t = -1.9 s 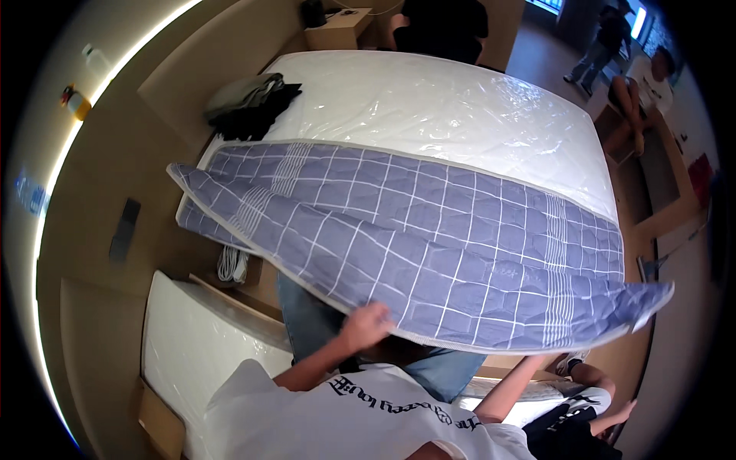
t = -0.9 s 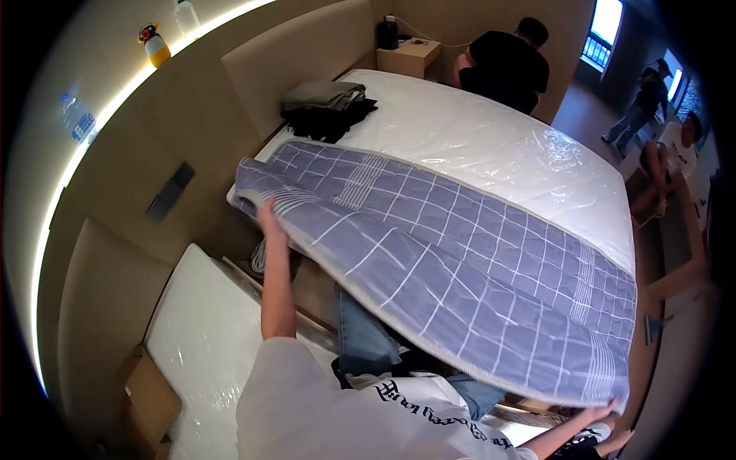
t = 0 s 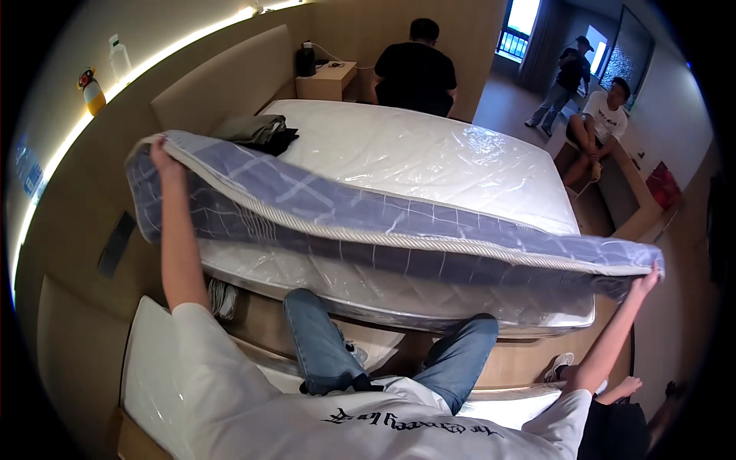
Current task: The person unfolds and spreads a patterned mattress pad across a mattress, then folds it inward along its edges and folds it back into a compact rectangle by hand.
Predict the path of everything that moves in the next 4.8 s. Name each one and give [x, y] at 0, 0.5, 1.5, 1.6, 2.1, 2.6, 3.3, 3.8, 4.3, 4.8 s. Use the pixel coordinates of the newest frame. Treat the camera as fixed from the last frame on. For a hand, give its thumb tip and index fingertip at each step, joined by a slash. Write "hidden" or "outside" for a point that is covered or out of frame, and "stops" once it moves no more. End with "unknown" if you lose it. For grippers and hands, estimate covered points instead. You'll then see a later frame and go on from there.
blue-purple checked mattress pad: [385, 230] [411, 253] [420, 220] [422, 222] [427, 28] [421, 105] [411, 90] [434, 33] [457, 66] [443, 122]
left hand: [159, 140]/[166, 134] [119, 289]/[128, 278] [152, 266]/[167, 270] [161, 240]/[173, 243] [85, 102]/[94, 97] [94, 194]/[104, 197] [62, 177]/[73, 179] [110, 106]/[120, 104] [101, 120]/[110, 133] [201, 98]/[206, 103]
right hand: [652, 261]/[649, 254] [658, 348]/[653, 343] [670, 332]/[665, 329] [653, 332]/[648, 330] [708, 236]/[700, 231] unknown

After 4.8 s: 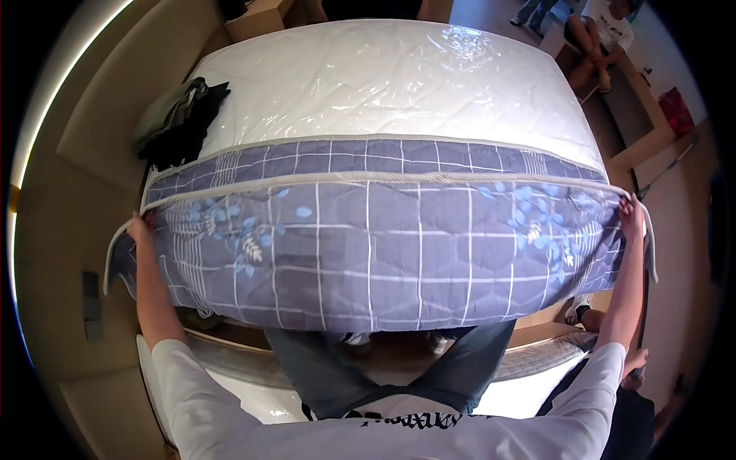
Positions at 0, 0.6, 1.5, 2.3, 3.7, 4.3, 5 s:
blue-purple checked mattress pad: [382, 242] [394, 229] [405, 215] [409, 216] [487, 233] [473, 223] [479, 221]
left hand: [142, 206]/[149, 204] [269, 198]/[268, 185] [272, 151]/[270, 147] [267, 142]/[264, 145] [459, 277]/[463, 254] [448, 221]/[449, 195] [451, 224]/[454, 199]
right hand: [639, 195]/[634, 197] [544, 197]/[546, 185] [542, 155]/[543, 154] [539, 151]/[542, 152] [593, 283]/[586, 288] [587, 181]/[590, 176] [576, 162]/[581, 165]

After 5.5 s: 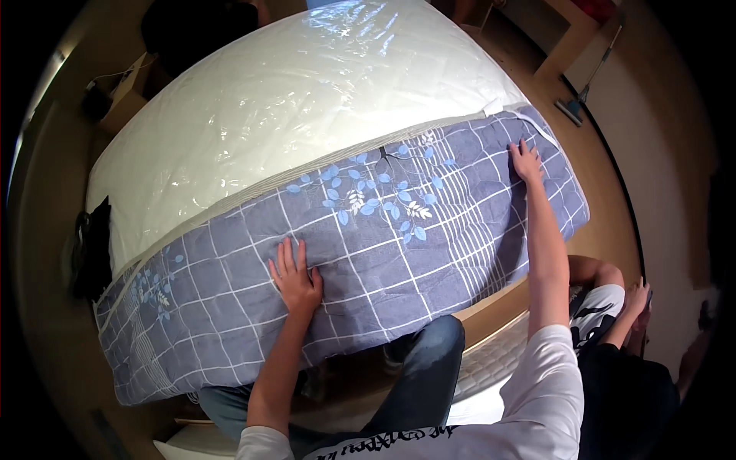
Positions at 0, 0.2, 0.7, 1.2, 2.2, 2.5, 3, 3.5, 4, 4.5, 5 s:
blue-purple checked mattress pad: [351, 253] [338, 258] [325, 250] [307, 259] [246, 304] [255, 296] [267, 286] [268, 282] [260, 284] [263, 289] [246, 300]
left hand: [311, 270]/[300, 243] [307, 271]/[294, 245] [321, 283]/[300, 258] [338, 296]/[319, 273] [299, 302]/[297, 293] [275, 261]/[286, 248] [277, 236]/[277, 224] [262, 214]/[271, 206] [293, 237]/[284, 229] [284, 260]/[262, 247] [300, 322]/[283, 306]
right hand: [511, 147]/[524, 141] [546, 205]/[572, 207] [586, 193]/[585, 191] [590, 167]/[590, 159] [364, 333]/[363, 333] [381, 321]/[381, 323] [491, 263]/[488, 261] [483, 269]/[472, 270] [474, 269]/[468, 269] [465, 268]/[500, 272] [487, 267]/[479, 262]

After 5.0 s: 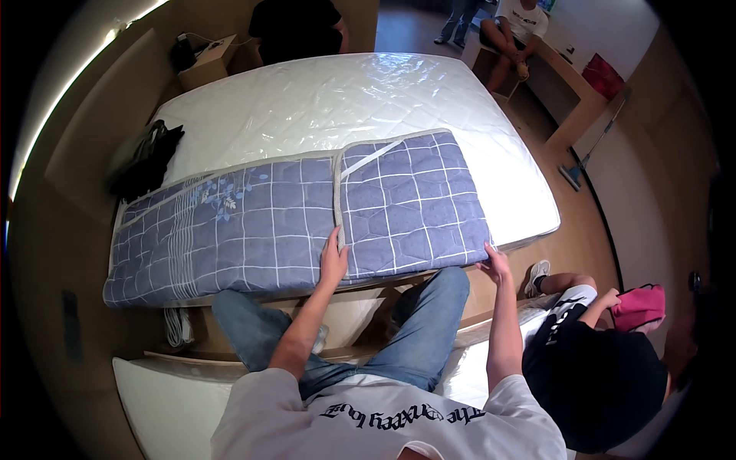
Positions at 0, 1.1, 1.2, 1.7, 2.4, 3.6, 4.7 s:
blue-purple checked mattress pad: [308, 221] [298, 224] [294, 226] [279, 225] [246, 234] [239, 233] [239, 234]
left hand: [346, 247]/[340, 227] [334, 236]/[324, 214] [333, 236]/[323, 214] [333, 230]/[322, 210] [210, 274]/[198, 259] [146, 228]/[149, 217] [153, 207]/[146, 196]
right hand: [489, 241]/[483, 244] [437, 156]/[447, 147] [435, 158]/[444, 149] [355, 253]/[371, 227] [384, 231]/[396, 218] [299, 164]/[294, 155] [301, 161]/[314, 157]

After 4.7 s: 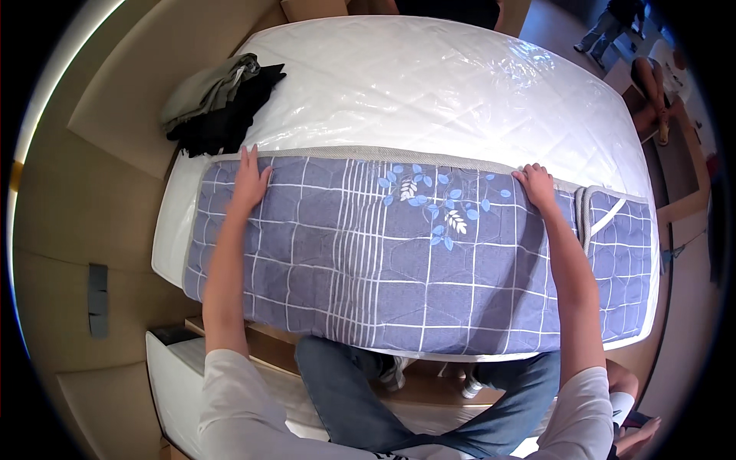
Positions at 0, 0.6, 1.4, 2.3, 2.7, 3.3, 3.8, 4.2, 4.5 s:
blue-purple checked mattress pad: [420, 251] [411, 257] [440, 264] [513, 265] [520, 268] [521, 264] stops
left hand: [266, 167]/[254, 147] [251, 268]/[226, 262] [169, 216]/[169, 201] [359, 319]/[363, 300] [334, 295]/[350, 276] [339, 295]/[356, 279] [354, 290]/[364, 278] stops
right hand: [514, 174]/[527, 174] [486, 287]/[501, 265] [473, 314]/[489, 295] [480, 286]/[484, 279] [502, 315]/[504, 310] [495, 304]/[505, 293] [505, 217]/[509, 219] [530, 249]/[521, 247] [507, 311]/[510, 302]

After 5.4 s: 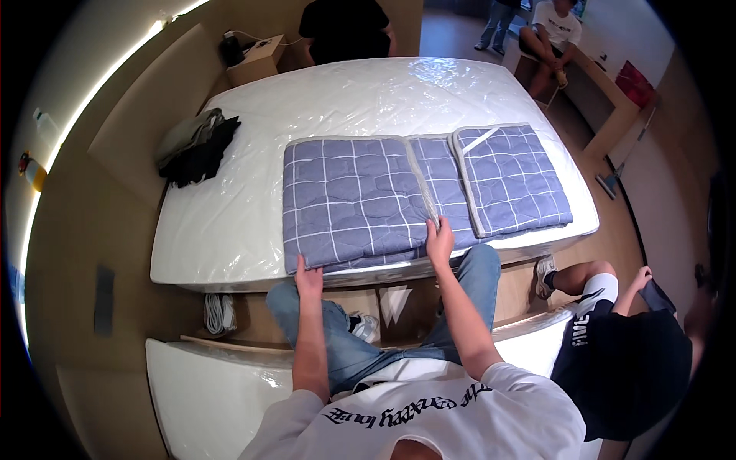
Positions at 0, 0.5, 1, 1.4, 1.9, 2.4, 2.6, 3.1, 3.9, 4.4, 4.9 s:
blue-purple checked mattress pad: [423, 195] [425, 192] [382, 202] [388, 202] [394, 202] [394, 200] [391, 202] [385, 204] [382, 201] [394, 203] [402, 202]
left hand: [301, 256]/[304, 250] [275, 235]/[282, 229] [282, 251]/[280, 249] [307, 261]/[304, 257] [366, 224]/[367, 220] [372, 233]/[381, 228] [375, 235]/[381, 231] [330, 268]/[334, 263] [324, 264]/[318, 260] [323, 264]/[321, 263] [399, 257]/[404, 258]
right hand: [428, 223]/[437, 222] [414, 225]/[422, 226] [364, 218]/[370, 211] [427, 239]/[422, 244] [449, 230]/[449, 236] [447, 218]/[441, 218] [449, 224]/[442, 225] [398, 209]/[402, 216] [391, 238]/[395, 239] [418, 252]/[415, 255] [462, 232]/[461, 236]

